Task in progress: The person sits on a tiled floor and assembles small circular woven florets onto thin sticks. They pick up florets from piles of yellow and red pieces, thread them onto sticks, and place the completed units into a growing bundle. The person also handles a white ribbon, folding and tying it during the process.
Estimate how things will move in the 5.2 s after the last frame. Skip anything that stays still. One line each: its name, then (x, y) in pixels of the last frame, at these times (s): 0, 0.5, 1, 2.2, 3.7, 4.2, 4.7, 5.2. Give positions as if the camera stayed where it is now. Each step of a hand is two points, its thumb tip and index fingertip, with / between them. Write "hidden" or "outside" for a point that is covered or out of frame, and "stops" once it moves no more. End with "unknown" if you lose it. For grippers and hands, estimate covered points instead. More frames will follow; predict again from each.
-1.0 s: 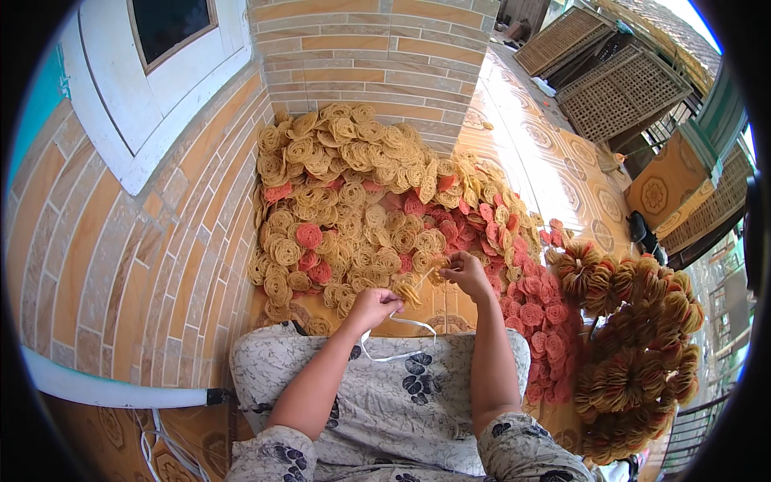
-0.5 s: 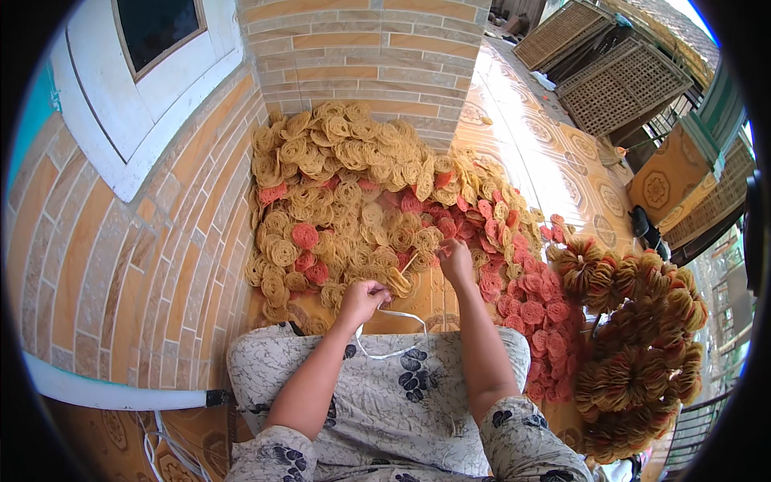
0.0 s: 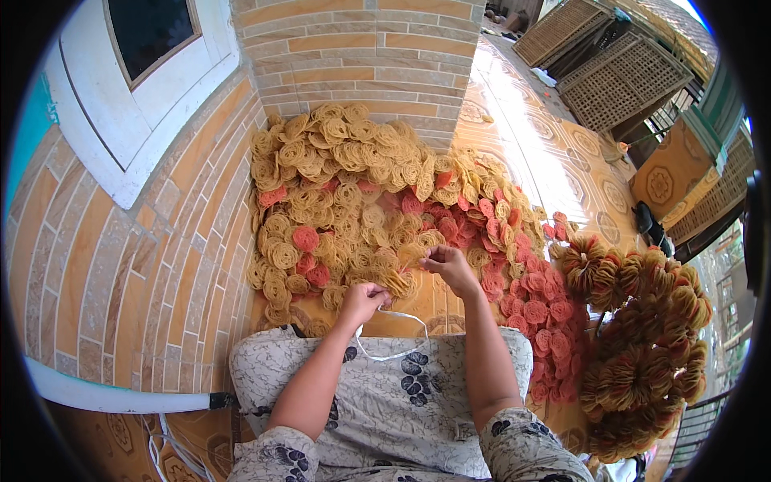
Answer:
thin stick with threaded yellow florets: (396, 281) (396, 276) (397, 275) (389, 284) (375, 257) (389, 263) (387, 265) (383, 260)
white ribbon: (390, 357) (389, 357) (392, 358) (385, 361) (372, 331) stops
yellow woven floret: (412, 255) (399, 274) hidden hidden hidden hidden hidden hidden
yellow woven floret: hidden (426, 248) (407, 242) hidden hidden hidden hidden hidden
yellow woven floret: hidden hidden hidden hidden (398, 251) (399, 238) (397, 244) (379, 271)
left hand: (387, 294)/(387, 294) (384, 291)/(383, 291) (387, 287)/(387, 287) (386, 285)/(382, 283) (368, 272)/(370, 276) (380, 279)/(379, 282) stops
right hand: (421, 262)/(424, 260) (425, 251)/(441, 239) (412, 249)/(412, 235) (387, 263)/(401, 254) (395, 259)/(399, 248) (402, 245)/(406, 230) (408, 233)/(401, 232) (402, 263)/(419, 253)

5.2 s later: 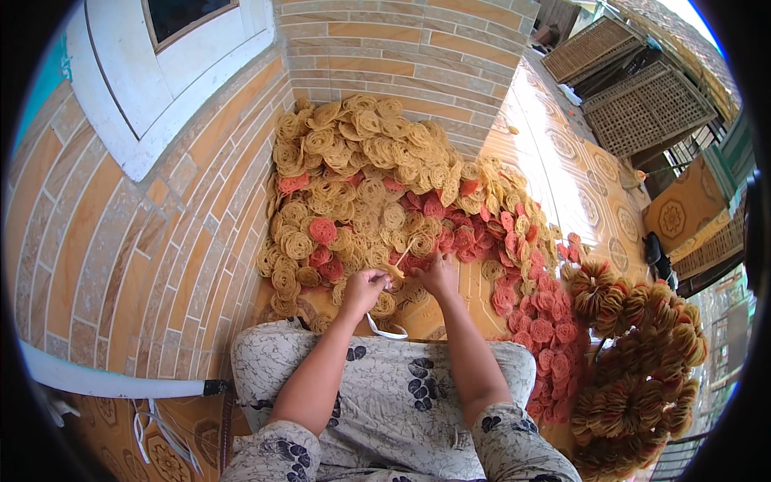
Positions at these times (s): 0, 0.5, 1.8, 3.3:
red woven floret: (417, 265) (428, 248) stops
left hand: (389, 277)/(390, 278) (396, 287)/(398, 284) stops
right hand: (416, 266)/(433, 257) (433, 252)/(435, 246) (431, 249)/(433, 240) (431, 245)/(427, 230)

